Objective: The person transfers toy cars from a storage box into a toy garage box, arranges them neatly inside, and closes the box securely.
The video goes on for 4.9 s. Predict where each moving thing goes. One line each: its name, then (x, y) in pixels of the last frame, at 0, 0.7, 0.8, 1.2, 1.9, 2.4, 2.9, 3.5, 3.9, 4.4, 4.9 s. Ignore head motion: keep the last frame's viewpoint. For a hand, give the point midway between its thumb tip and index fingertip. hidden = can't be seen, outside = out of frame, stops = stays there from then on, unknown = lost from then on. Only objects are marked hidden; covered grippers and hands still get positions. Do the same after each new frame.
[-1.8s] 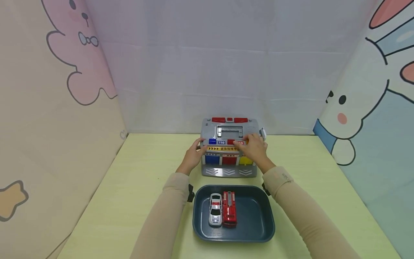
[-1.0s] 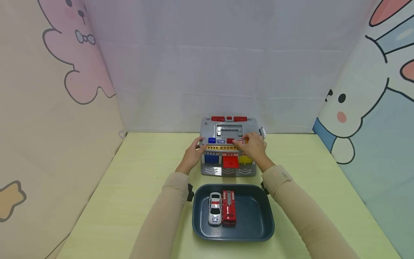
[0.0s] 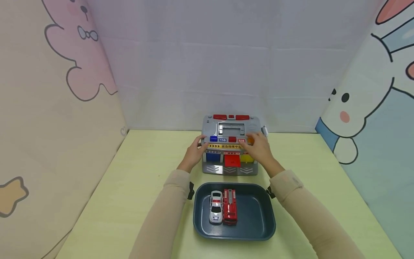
right hand: (242, 139) (242, 149) (242, 153) (243, 165) (239, 185) (235, 194) (233, 199) (231, 201) stops

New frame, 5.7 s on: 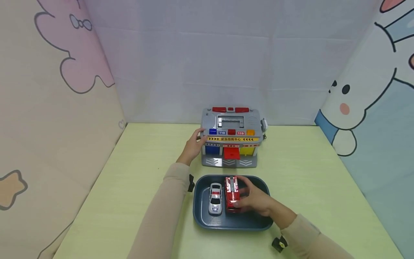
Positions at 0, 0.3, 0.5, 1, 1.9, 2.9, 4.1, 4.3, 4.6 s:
red toy fire truck: (232, 194) (233, 193) (234, 190) (237, 183) (247, 172) (251, 166) (251, 164) (250, 165) hidden
right hand: (233, 189) (234, 187) (235, 185) (240, 177) (249, 166) (254, 159) stops

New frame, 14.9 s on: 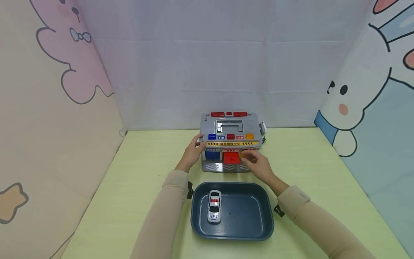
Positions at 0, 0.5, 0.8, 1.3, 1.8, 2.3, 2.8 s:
right hand: (240, 157) (238, 154) (236, 153) (233, 152) stops

